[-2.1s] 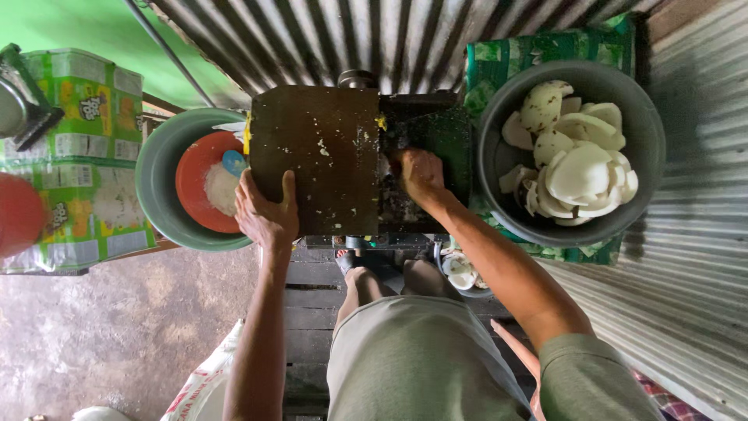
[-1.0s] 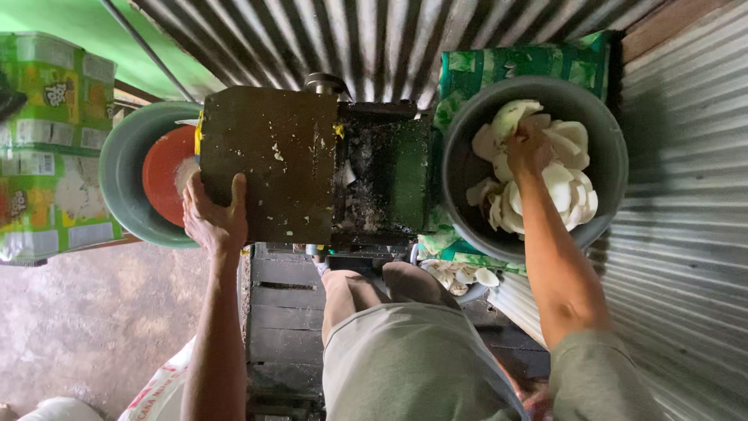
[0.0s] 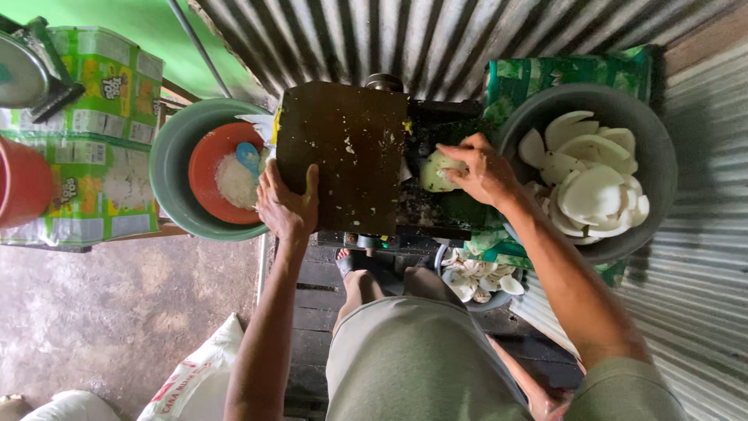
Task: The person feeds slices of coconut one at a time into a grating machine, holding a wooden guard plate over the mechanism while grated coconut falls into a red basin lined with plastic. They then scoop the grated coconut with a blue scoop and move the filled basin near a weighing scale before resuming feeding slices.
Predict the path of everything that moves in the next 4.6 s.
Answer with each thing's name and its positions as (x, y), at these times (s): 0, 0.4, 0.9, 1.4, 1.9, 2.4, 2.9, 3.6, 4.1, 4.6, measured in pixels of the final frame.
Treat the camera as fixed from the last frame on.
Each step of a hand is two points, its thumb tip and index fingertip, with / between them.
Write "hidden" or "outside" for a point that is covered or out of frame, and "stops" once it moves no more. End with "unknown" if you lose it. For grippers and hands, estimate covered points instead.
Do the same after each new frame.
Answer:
speckled coconut slice: (438, 172) (426, 176) (422, 173) (418, 170) stops
right hand: (447, 177)/(440, 147) (433, 179)/(431, 159) (428, 178)/(427, 158) (420, 176)/(418, 151) (420, 179)/(420, 163) (426, 180)/(419, 161) (428, 172)/(422, 164) (430, 186)/(431, 165) (431, 185)/(429, 169) (432, 183)/(425, 164)

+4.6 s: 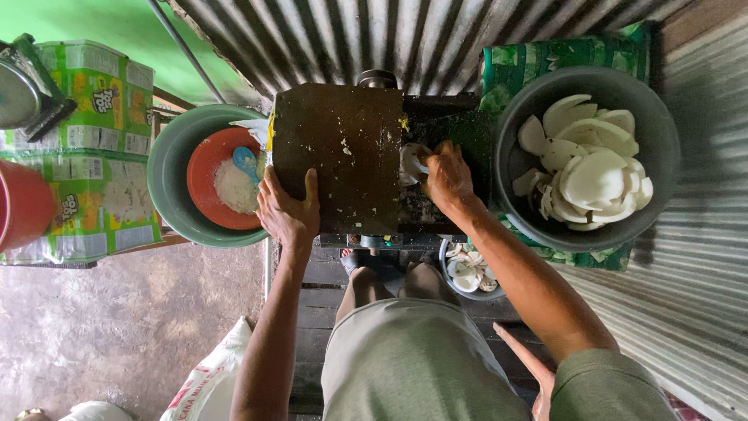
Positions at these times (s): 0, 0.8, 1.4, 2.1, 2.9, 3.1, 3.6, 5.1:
right hand: (429, 176)/(422, 157) (428, 177)/(431, 154) (431, 177)/(432, 157) (431, 166)/(429, 151) (415, 180)/(420, 168) (417, 179)/(420, 166) (411, 172)/(416, 162) (429, 176)/(425, 164)

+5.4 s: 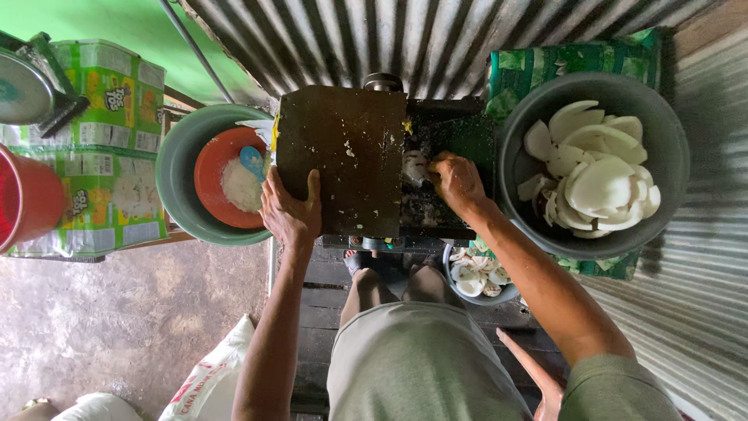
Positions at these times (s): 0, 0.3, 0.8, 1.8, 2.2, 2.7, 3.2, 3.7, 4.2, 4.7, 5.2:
speckled coconut slice: (415, 167) (414, 166) (414, 164) (412, 164) (410, 161) (407, 160) (403, 162) (458, 145) hidden hidden hidden
small coconut slice: (538, 139) (538, 139) (538, 139) (538, 139) (538, 139) (538, 139) (538, 139) (538, 139) (518, 139) (533, 131) (433, 162)
left hand: (317, 172)/(272, 165) (316, 173)/(273, 167) (318, 170)/(273, 164) (318, 172)/(274, 166) (316, 171)/(274, 165) (315, 170)/(271, 163) (310, 171)/(267, 165) (298, 176)/(258, 170) (289, 176)/(249, 172) (300, 173)/(259, 167) (315, 166)/(272, 160)
right hand: (432, 178)/(428, 168) (437, 175)/(426, 165) (429, 172)/(424, 164) (425, 167)/(421, 159) (430, 166)/(420, 160) (424, 165)/(423, 164) (422, 163)/(419, 166) (467, 154)/(462, 145) (500, 149)/(517, 126) (555, 134)/(553, 110) (447, 169)/(440, 143)

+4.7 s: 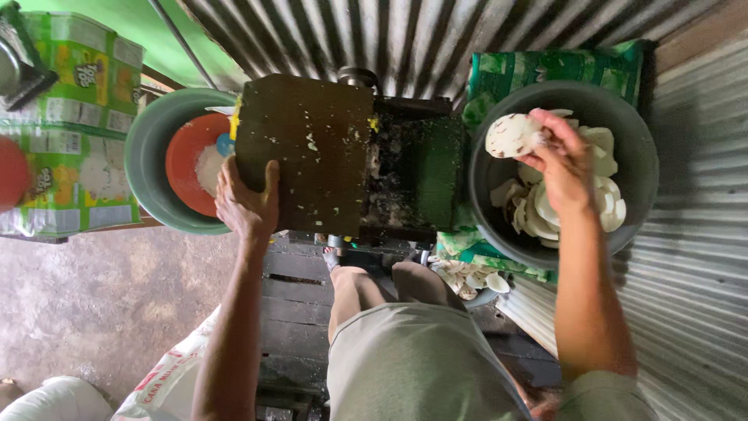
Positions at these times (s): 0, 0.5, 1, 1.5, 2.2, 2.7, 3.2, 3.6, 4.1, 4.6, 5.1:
small coconut slice: (512, 136) (411, 161) (405, 165) (402, 164) (402, 164) (402, 162) (401, 159) (404, 160) (400, 160) stops
left hand: (275, 163)/(234, 154) (292, 157)/(248, 148) (295, 160)/(249, 150) (295, 161)/(251, 151) stops
right hand: (533, 140)/(533, 116) (427, 168)/(421, 142) (420, 173)/(416, 146) (417, 175)/(415, 147) (414, 175)/(415, 153) (409, 173)/(412, 160) (411, 171)/(408, 149) (420, 169)/(418, 160) (426, 162)/(424, 162) (421, 154)/(420, 161) (415, 166)/(409, 159)

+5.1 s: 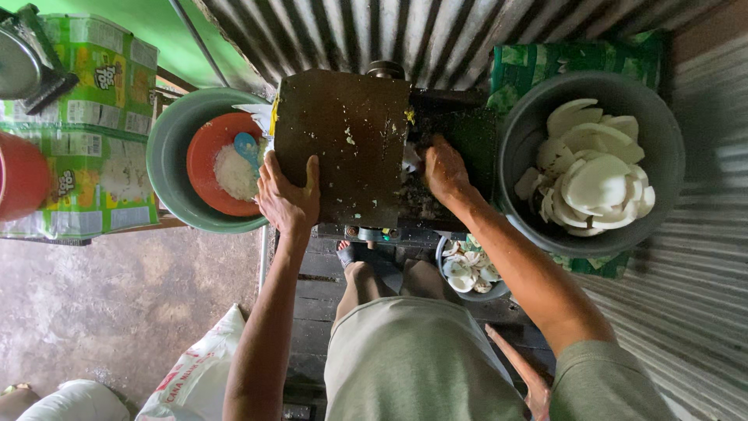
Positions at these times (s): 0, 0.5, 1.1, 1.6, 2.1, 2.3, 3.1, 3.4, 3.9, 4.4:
small coconut slice: (410, 158) (412, 157) (408, 161) (405, 161) (403, 163) (441, 150) hidden hidden hidden hidden
large rounded coconut slice: (597, 182) (597, 182) (597, 182) (597, 182) (597, 182) (597, 182) (585, 164) (479, 144) (440, 148) (432, 148)
left hand: (316, 158)/(270, 150) (315, 158)/(269, 149) (315, 158)/(271, 150) (313, 159)/(269, 151) (308, 159)/(264, 152) (302, 161)/(260, 152) (299, 158)/(256, 151) (305, 153)/(262, 145) (317, 153)/(271, 146) (319, 156)/(274, 147)
right hand: (427, 162)/(421, 155) (437, 160)/(430, 152) (436, 163)/(419, 157) (431, 162)/(420, 156) (423, 163)/(416, 159) (449, 151)/(450, 146) (609, 172)/(613, 149) (515, 151)/(517, 113) (449, 156)/(454, 126) (440, 155)/(444, 129)

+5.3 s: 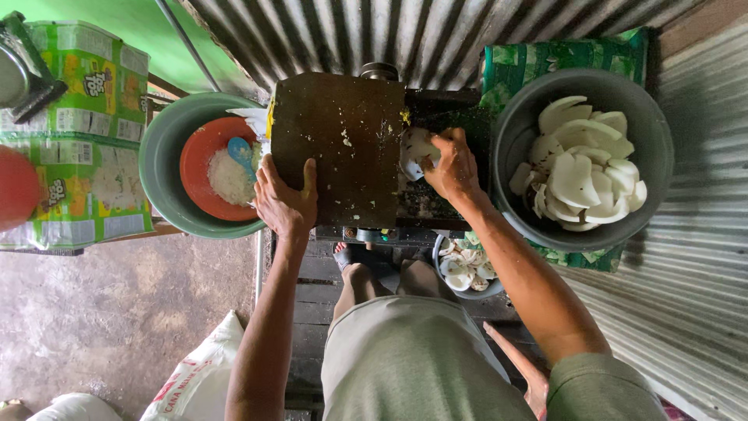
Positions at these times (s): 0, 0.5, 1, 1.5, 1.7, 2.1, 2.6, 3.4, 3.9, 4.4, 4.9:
right hand: (422, 161)/(429, 139) (417, 162)/(423, 138) (422, 164)/(430, 128) (425, 168)/(434, 140) (428, 171)/(431, 143) (425, 176)/(433, 146) (424, 179)/(426, 144) (426, 177)/(426, 148) (423, 175)/(429, 161) (413, 172)/(425, 159) (437, 159)/(425, 146)

